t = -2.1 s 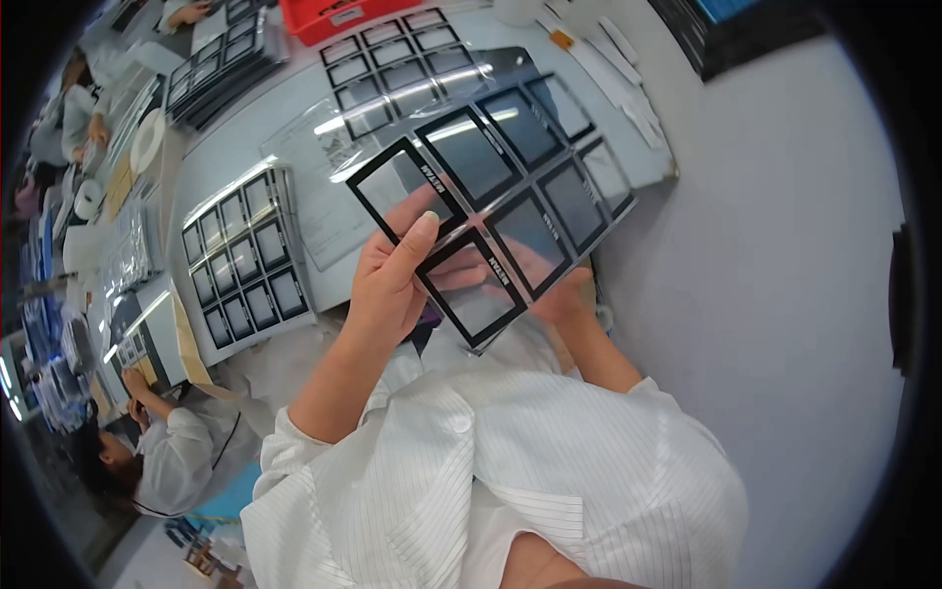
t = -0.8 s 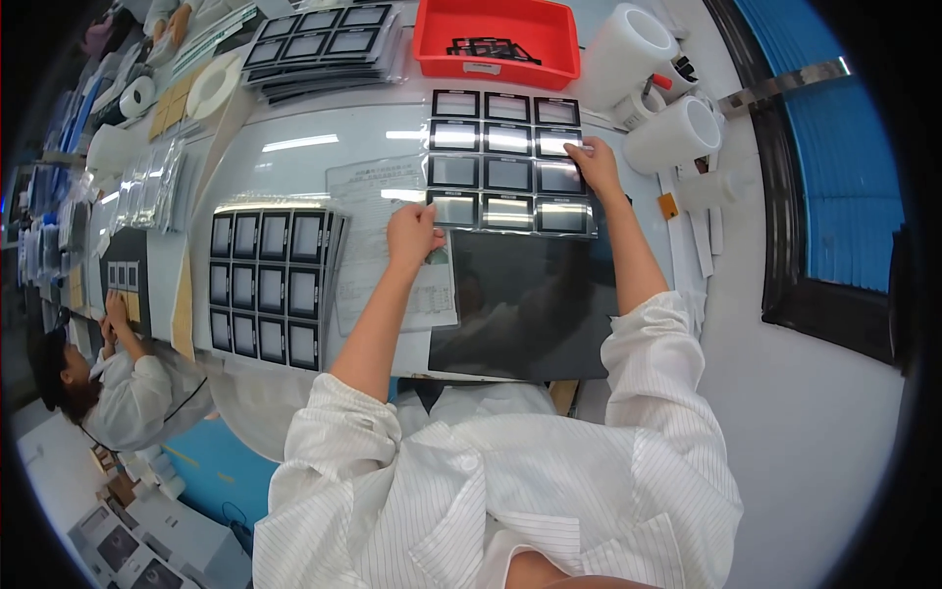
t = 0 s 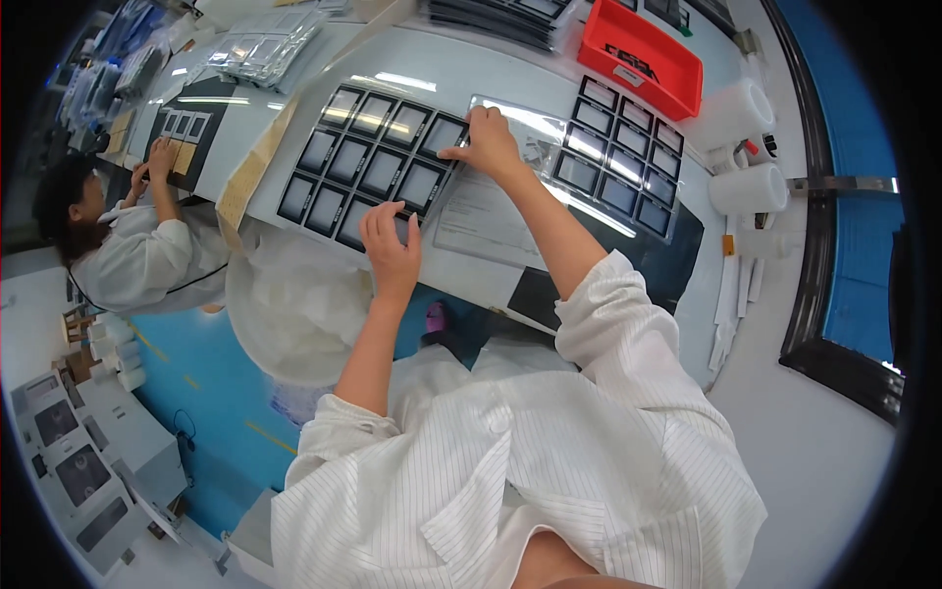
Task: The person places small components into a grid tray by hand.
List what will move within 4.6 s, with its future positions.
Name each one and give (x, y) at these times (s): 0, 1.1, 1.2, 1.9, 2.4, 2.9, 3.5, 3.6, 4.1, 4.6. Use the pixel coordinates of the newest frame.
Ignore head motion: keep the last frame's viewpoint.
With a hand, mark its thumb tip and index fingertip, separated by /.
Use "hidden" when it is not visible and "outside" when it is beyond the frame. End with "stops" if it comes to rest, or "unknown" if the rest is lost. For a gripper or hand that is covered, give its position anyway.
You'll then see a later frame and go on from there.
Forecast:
clear sheet of black frames: (371, 165) (374, 173) (377, 171) (370, 169) (475, 212) (571, 329) (590, 355) (582, 358) (576, 344) (551, 349)
left hand: (416, 219)/(406, 209) (277, 223)/(270, 221) (283, 220)/(278, 217) (269, 201)/(266, 201) (362, 266)/(374, 252) (505, 357)/(511, 359) (531, 344)/(537, 345) (515, 355)/(524, 354) (555, 367)/(558, 366) (465, 322)/(488, 314)
right hand: (445, 150)/(470, 121) (456, 135)/(484, 110) (458, 136)/(485, 110) (457, 134)/(483, 111) (463, 317)/(489, 232) (518, 387)/(539, 320) (567, 354)/(574, 331) (581, 346)/(588, 343) (551, 350)/(558, 342) (549, 380)/(549, 344)

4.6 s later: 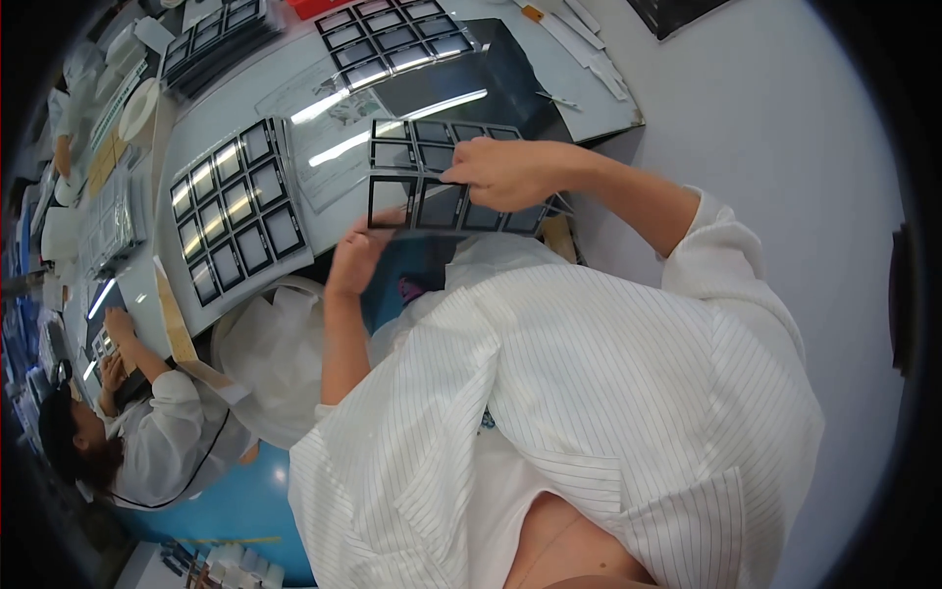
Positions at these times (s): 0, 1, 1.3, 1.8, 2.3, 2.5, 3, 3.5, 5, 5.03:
clear sheet of black frames: (453, 177) (451, 181) (467, 198) (443, 217) (451, 116) (462, 94) (410, 34) (413, 9) (385, 40) (383, 41)
left hand: (383, 235)/(395, 214) (410, 215)/(415, 204) (417, 223)/(425, 206) (363, 186)/(376, 152) (330, 122)/(342, 111) (371, 143)/(388, 123) (359, 132)/(356, 128) (350, 74)/(339, 79) (337, 75)/(319, 74) (337, 75)/(318, 74)
right hand: (470, 192)/(446, 174) (507, 137)/(462, 137) (629, 84)/(571, 74) (635, 294)/(640, 269) (518, 258)/(492, 232) (539, 146)/(491, 129) (494, 7)/(490, 11) outside (426, 13)/(437, 17) (426, 13)/(438, 17)

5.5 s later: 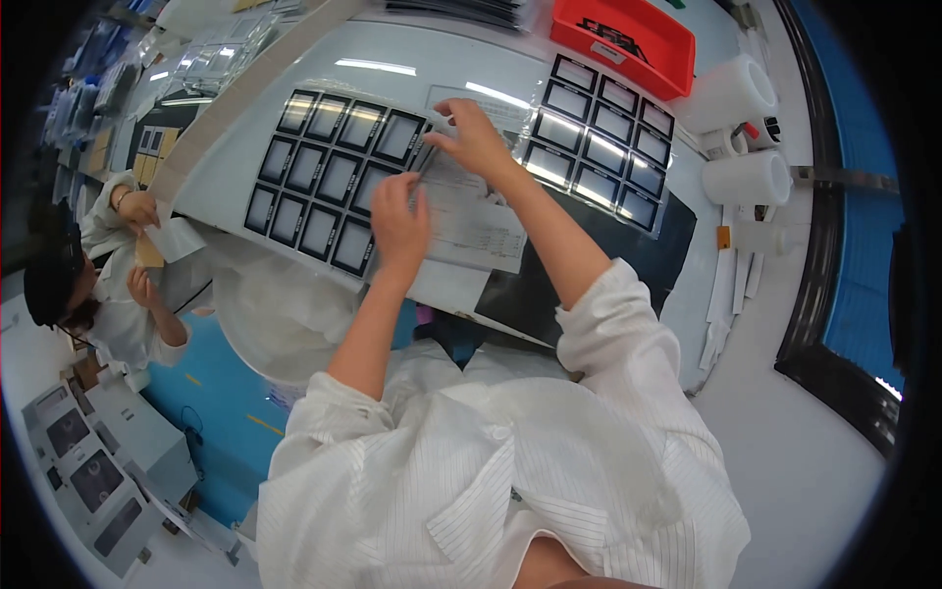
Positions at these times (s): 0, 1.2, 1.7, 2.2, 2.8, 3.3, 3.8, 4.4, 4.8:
clear sheet of black frames: (336, 180) (324, 186) (328, 185) (322, 189) (312, 198) (410, 238) (545, 398) (514, 382) (507, 375)
left hand: (426, 193)/(415, 178) (243, 232)/(242, 235) (246, 233)/(245, 237) (247, 227)/(245, 238) (242, 235)/(244, 243) (318, 299)/(316, 293) (479, 372)/(481, 372) (508, 394)/(522, 376) (515, 370)/(529, 369)
right hand: (433, 140)/(442, 113) (415, 130)/(445, 102) (416, 131)/(450, 100) (371, 252)/(406, 267) (378, 251)/(402, 263) (497, 303)/(498, 283) (487, 392)/(525, 335) (481, 344)/(499, 329) (541, 350)/(555, 319)

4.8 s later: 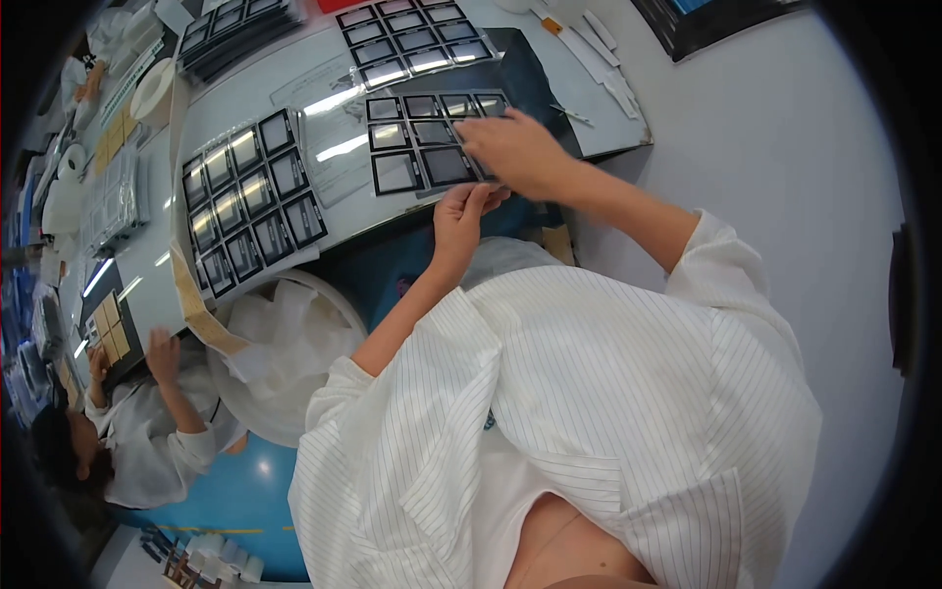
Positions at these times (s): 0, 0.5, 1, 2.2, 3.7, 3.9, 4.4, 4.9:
clear sheet of black frames: (446, 141) (466, 179) (460, 171) (485, 100) (411, 45) stops
left hand: (478, 189)/(491, 184) (396, 212)/(400, 208) (421, 202)/(420, 200) (468, 118)/(444, 80) (360, 94)/(358, 103) stops
right hand: (474, 145)/(462, 119) (503, 205)/(473, 173) (527, 162)/(486, 157) (556, 192)/(511, 213) (456, 25)/(467, 29) (452, 20)/(461, 26) (453, 24)/(465, 28) (481, 40)/(491, 37)

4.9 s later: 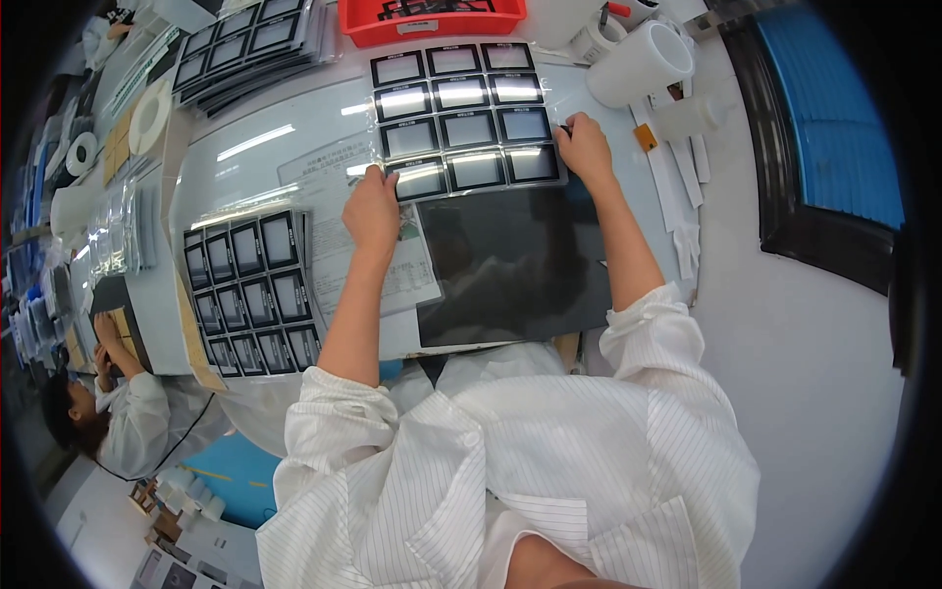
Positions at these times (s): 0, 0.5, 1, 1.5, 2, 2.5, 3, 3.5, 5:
clear sheet of black frames: (462, 119) (458, 120) (459, 118) (463, 117) (470, 123) (483, 256) (473, 325) (465, 340) (452, 350)
small metal blade: (603, 264) (603, 264) (603, 264) (603, 264) (603, 264) (603, 264) (623, 253) (449, 344) (386, 365)
left hand: (393, 177)/(380, 187) (392, 178)/(378, 183) (393, 180)/(380, 158) (390, 179)/(379, 157) (365, 127)/(358, 156) (392, 275)/(389, 273) (409, 364)/(414, 362) (406, 361)/(416, 358) (409, 368)/(417, 355)
right hand: (558, 130)/(571, 127) (551, 141)/(570, 146) (546, 137)/(563, 143) (530, 132)/(532, 140) (530, 131)/(532, 132) (552, 285)/(552, 270) (623, 260)/(630, 258) (467, 347)/(460, 335) (405, 359)/(398, 354)

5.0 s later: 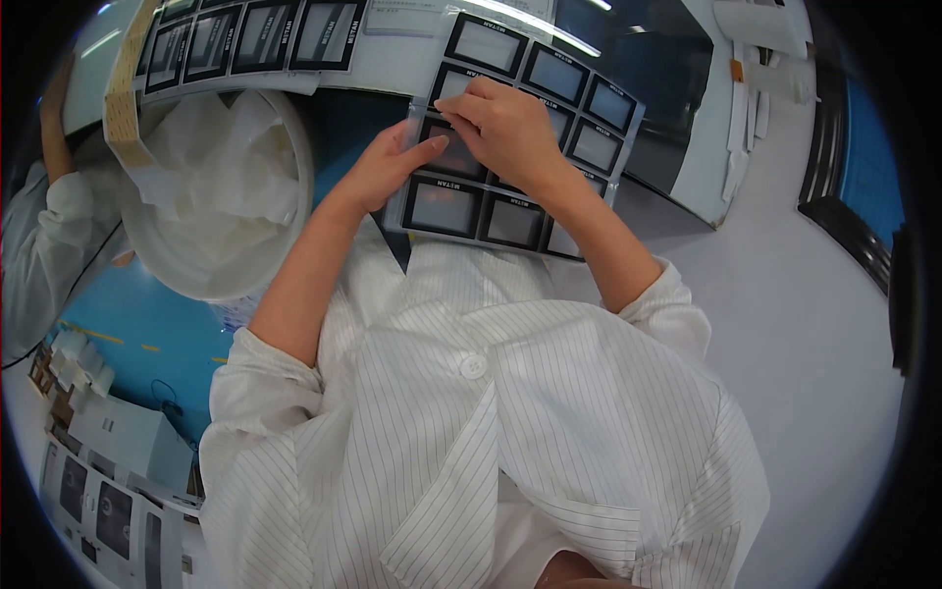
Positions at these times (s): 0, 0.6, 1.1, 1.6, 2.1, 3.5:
clear sheet of black frames: (515, 135) (515, 136) (517, 135) (518, 136) (520, 139) (548, 144)
small metal blade: (433, 107) (427, 111) (432, 114) (485, 124) (547, 144) (705, 171)
left hand: (443, 142)/(451, 135) (447, 142)/(454, 137) (448, 142)/(454, 140) (446, 144)/(453, 143) (443, 144)/(450, 142) (465, 80)/(457, 79)
right hand: (454, 118)/(446, 108) (450, 120)/(444, 111) (458, 122)/(451, 116) (508, 138)/(501, 129) (560, 156)/(557, 149) (622, 200)/(622, 184)

